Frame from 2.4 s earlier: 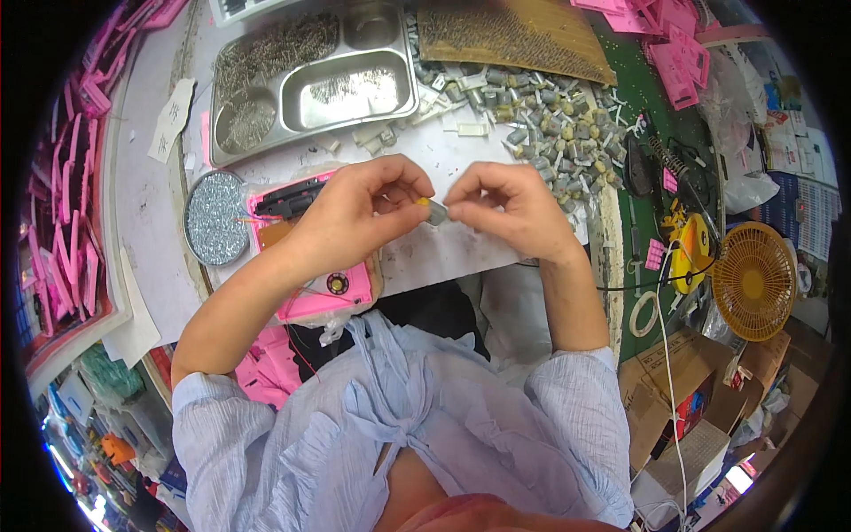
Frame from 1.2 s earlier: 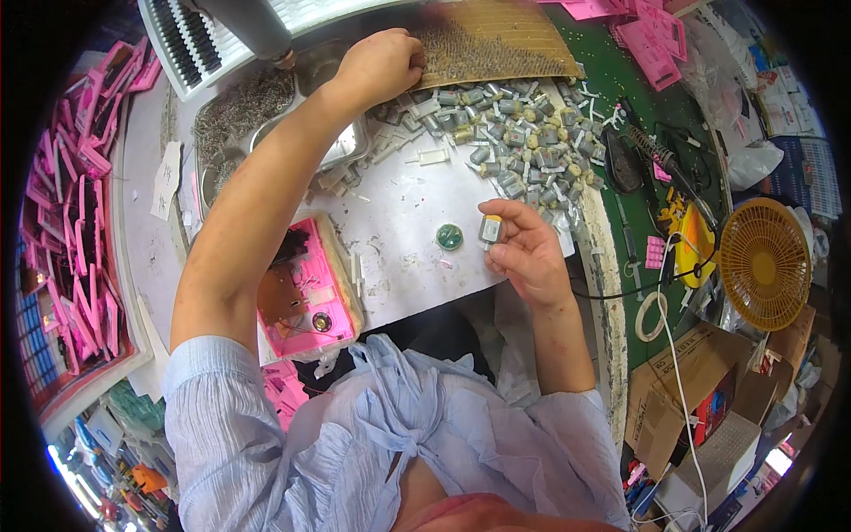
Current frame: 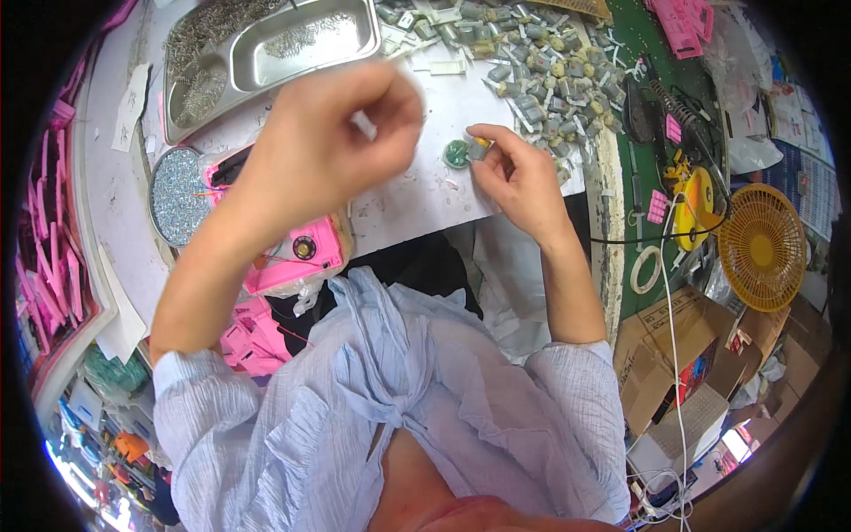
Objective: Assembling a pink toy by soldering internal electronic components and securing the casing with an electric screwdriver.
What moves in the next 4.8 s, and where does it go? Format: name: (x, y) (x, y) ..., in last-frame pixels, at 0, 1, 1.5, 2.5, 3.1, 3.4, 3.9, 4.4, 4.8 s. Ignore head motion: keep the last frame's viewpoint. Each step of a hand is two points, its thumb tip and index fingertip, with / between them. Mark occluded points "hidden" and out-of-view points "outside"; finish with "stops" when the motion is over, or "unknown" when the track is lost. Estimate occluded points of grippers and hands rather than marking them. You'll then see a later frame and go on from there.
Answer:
small silver motor with yellow end: (477, 148) (337, 233) (341, 245) (321, 247) (361, 168) (306, 181) (308, 178) hidden hidden
left hand: (393, 129)/(402, 123) (336, 265)/(320, 240) (337, 262)/(321, 238) (312, 254)/(300, 247) (311, 211)/(299, 196) (303, 249)/(299, 236) (242, 211)/(230, 195) (255, 219)/(245, 215) (235, 233)/(207, 217)
right hand: (480, 168)/(472, 136) (351, 250)/(323, 213) (351, 260)/(329, 216) (345, 254)/(313, 241) (372, 183)/(361, 155) (324, 190)/(311, 166) (326, 186)/(316, 165) (283, 189)/(265, 179) (268, 191)/(254, 184)

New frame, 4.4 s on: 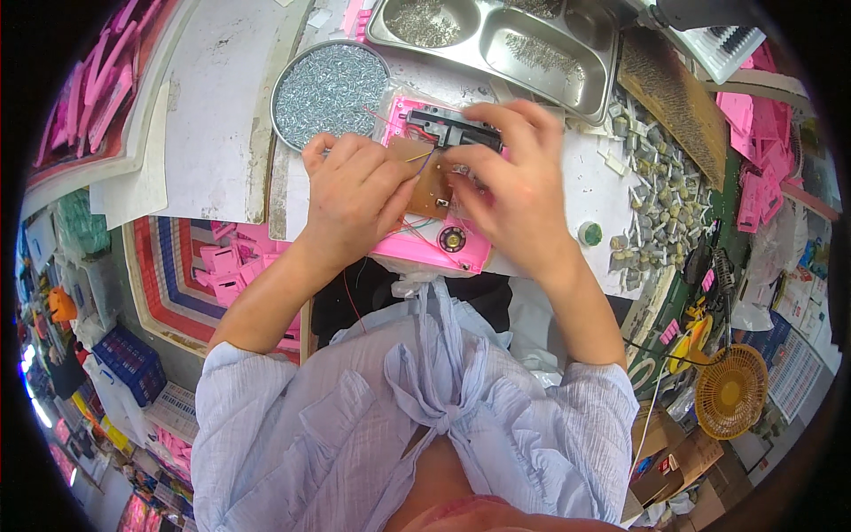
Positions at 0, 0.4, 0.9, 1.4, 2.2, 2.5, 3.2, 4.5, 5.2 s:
black soldering iron: (728, 301) (728, 301) (728, 301) (728, 301) (728, 301) (728, 301) (642, 303) (570, 273) (593, 271)
left hand: (408, 179)/(410, 170) (387, 179)/(380, 145) (408, 171)/(410, 152) (427, 200)/(448, 175) (468, 175)/(470, 166) (477, 183)/(475, 171) (465, 190)/(467, 179) stops
right hand: (468, 176)/(466, 157) (441, 163)/(438, 148) (446, 162)/(450, 149) (482, 179)/(481, 166) (663, 270)/(674, 267) (724, 319)/(721, 308) (639, 304)/(648, 288) (521, 266)/(547, 258) (543, 266)/(571, 258)

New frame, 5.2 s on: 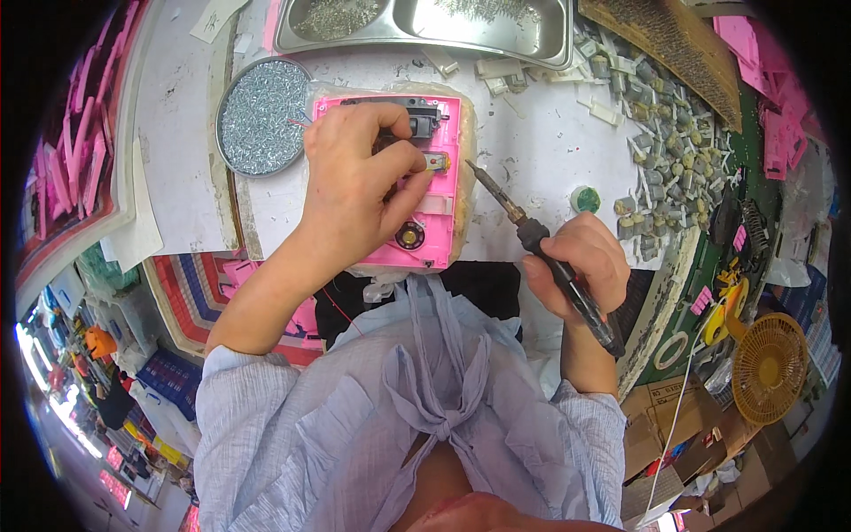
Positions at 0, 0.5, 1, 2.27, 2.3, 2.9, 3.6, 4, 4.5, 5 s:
black soldering iron: (552, 262) (547, 252) (535, 248) (556, 247) (558, 245) (524, 163) (446, 114) (449, 111) (491, 137) (523, 226)
left hand: (417, 179)/(411, 167) (415, 170)/(423, 153) (412, 173)/(418, 159) (377, 166)/(379, 103) (360, 162)/(359, 103) (381, 146)/(384, 133) (380, 145)/(380, 140) (380, 147)/(381, 145) (379, 151)/(371, 145) (376, 154)/(365, 150)
right hand: (520, 250)/(546, 238) (515, 241)/(542, 228) (500, 235)/(523, 222) (529, 236)/(556, 228) (530, 236)/(558, 227) (468, 174)/(500, 118) (392, 137)/(393, 64) (385, 133)/(389, 61) (431, 156)/(446, 93) (485, 220)/(510, 190)

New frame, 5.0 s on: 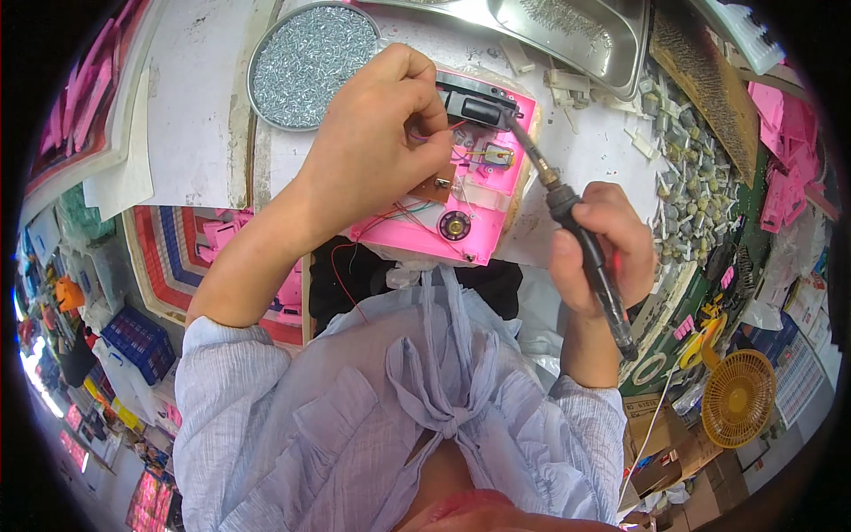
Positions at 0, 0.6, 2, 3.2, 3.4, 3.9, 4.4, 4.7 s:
black soldering iron: (581, 239) (551, 240) (546, 230) (573, 258) (590, 270) (607, 229) (517, 184) (611, 266)
left hand: (436, 133)/(428, 127) (433, 129)/(425, 124) (435, 127)/(428, 119) (439, 128)/(430, 116) (432, 147)/(440, 119) (456, 183)/(461, 177) (452, 178)/(451, 173) (450, 204)/(455, 194)
right hand: (547, 227)/(582, 205) (518, 220)/(542, 206) (516, 210)/(530, 198) (544, 239)/(568, 229) (563, 249)/(589, 240) (557, 226)/(591, 199) (486, 192)/(491, 144) (573, 264)/(589, 229)

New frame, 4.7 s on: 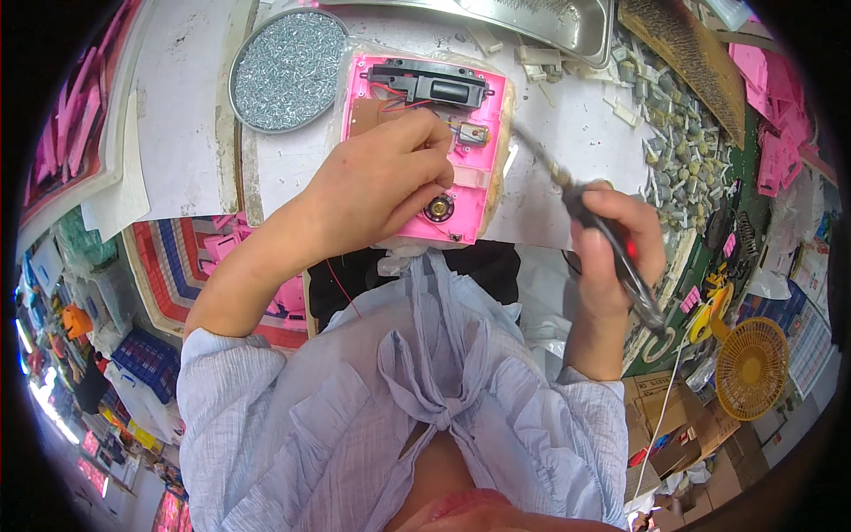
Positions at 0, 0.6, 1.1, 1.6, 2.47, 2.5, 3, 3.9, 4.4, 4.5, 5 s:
black soldering iron: (601, 233) (551, 265) (543, 267) (555, 274) (552, 268) (555, 266) (671, 298) (747, 275) stops
left hand: (433, 187)/(436, 177) (433, 193)/(436, 179) (432, 194)/(436, 180) (430, 194)/(436, 182) (430, 199)/(440, 186) (431, 199)/(440, 186) (417, 193)/(422, 180) (396, 208)/(424, 186) (433, 163)/(453, 139) stops
right hand: (561, 233)/(572, 195) (524, 264)/(520, 239) (517, 262)/(516, 241) (525, 269)/(527, 246) (524, 263)/(522, 235) (524, 262)/(523, 233) (665, 286)/(669, 265) (706, 251)/(702, 236) (477, 136)/(505, 139) stops

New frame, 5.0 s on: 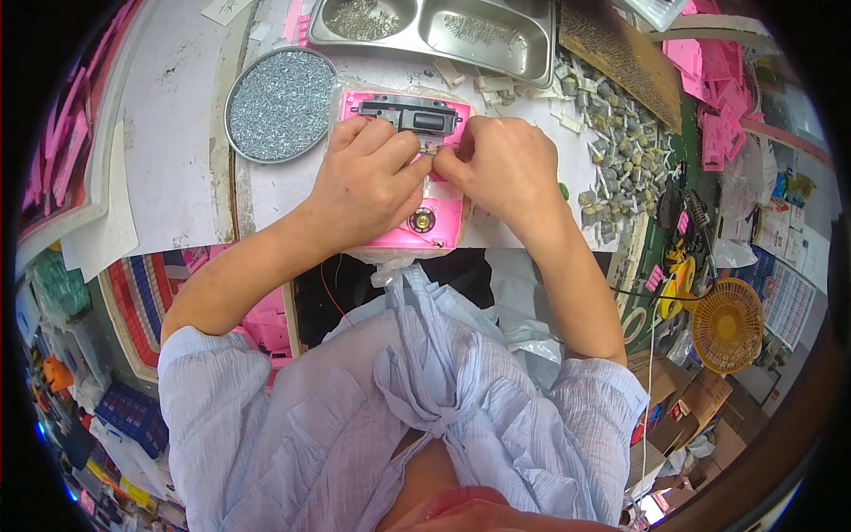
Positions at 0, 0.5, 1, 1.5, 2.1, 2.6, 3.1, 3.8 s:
small silver motor with yellow end: (436, 152) (443, 157) (443, 156) (463, 155) (459, 146) hidden hidden (467, 179)
pink plastic casing cover: hidden hidden hidden hidden hidden (730, 138) (719, 126) (619, 117)
left hand: (412, 183)/(426, 162) (414, 184)/(430, 161) (405, 183)/(421, 162) (404, 184)/(419, 164) (405, 192)/(424, 168) (414, 183)/(427, 161) (406, 191)/(418, 170) (510, 105)/(557, 36)
right hand: (450, 154)/(472, 154) (458, 158)/(472, 158) (450, 158)/(459, 162) (447, 154)/(458, 165) (447, 161)/(460, 168) (690, 123)/(695, 125) (692, 145)/(693, 148) (771, 168)/(774, 87)

